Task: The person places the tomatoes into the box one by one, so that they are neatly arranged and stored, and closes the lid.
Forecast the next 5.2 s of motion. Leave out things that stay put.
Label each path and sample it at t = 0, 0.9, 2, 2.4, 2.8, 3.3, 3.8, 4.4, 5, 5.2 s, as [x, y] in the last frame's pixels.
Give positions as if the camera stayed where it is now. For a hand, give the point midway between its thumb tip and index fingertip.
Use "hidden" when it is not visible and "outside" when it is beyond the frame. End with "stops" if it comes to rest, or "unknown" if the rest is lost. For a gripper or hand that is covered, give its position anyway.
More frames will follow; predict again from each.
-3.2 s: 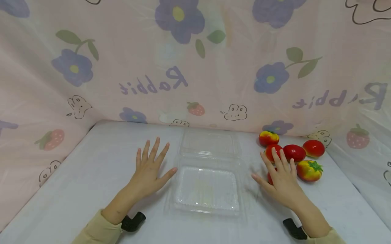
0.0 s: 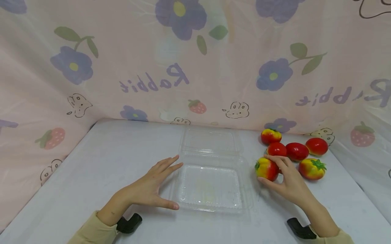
red and yellow tomato with green stem: [267, 169] [264, 164] [248, 162] [241, 164] [233, 168] [224, 170] [216, 167] [207, 167] [198, 169] [195, 170]
right hand: [266, 169] [265, 163] [248, 161] [241, 164] [233, 167] [223, 169] [214, 166] [207, 164] [199, 166] [197, 167]

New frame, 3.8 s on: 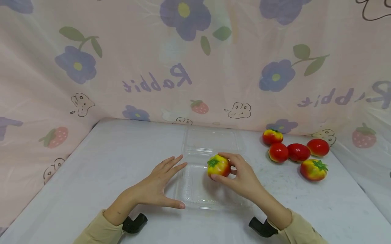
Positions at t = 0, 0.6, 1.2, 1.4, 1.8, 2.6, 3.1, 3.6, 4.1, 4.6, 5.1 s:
red and yellow tomato with green stem: [219, 167] [209, 167] [200, 169] [197, 169] stops
right hand: [217, 166] [209, 164] [202, 166] [199, 166] [198, 166] [209, 160] [218, 159] [226, 162] [233, 163] [241, 160] [249, 156]

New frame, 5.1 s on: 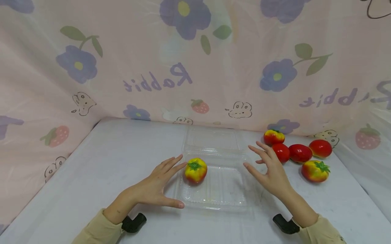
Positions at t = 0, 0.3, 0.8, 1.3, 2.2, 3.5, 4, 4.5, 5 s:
red and yellow tomato with green stem: [280, 153] [280, 153] [280, 153] [280, 153] [279, 152] [278, 154] [270, 154] [263, 154] [260, 151]
right hand: [250, 156] [255, 155] [261, 155] [267, 153] [276, 156] [278, 156] [268, 155] [263, 154] [261, 152]

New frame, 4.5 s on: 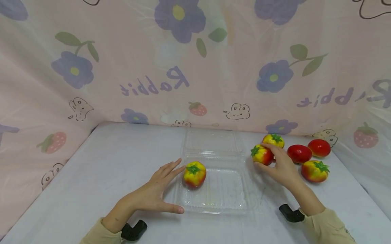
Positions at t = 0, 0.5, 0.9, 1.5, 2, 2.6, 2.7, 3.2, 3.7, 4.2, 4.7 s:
red and yellow tomato with green stem: [262, 155] [259, 153] [257, 153] [248, 155] [239, 160] [228, 167] [227, 168] [222, 173] [218, 173] [219, 174] [221, 175]
right hand: [262, 155] [260, 154] [257, 153] [248, 155] [239, 161] [227, 168] [226, 169] [221, 174] [218, 175] [219, 175] [223, 174]

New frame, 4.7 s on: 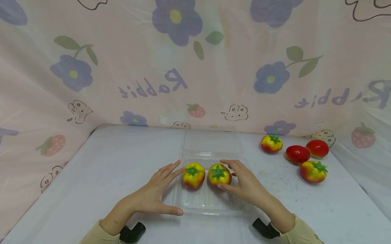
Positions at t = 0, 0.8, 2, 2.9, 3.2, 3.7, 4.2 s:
right hand: [221, 175] [236, 167] [256, 153] [267, 146] [268, 146] [268, 144] [268, 142]

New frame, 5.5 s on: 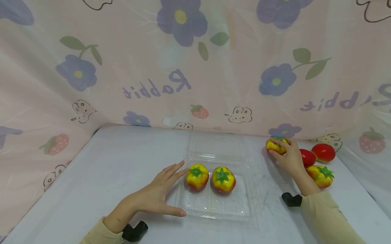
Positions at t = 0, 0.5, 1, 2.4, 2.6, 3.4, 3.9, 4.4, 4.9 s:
red and yellow tomato with green stem: [277, 146] [277, 146] [274, 147] [261, 159] [258, 162] [248, 172] [243, 174] [240, 177] [238, 178]
right hand: [274, 146] [275, 148] [272, 150] [259, 166] [256, 169] [245, 182] [240, 184] [236, 187] [236, 187]

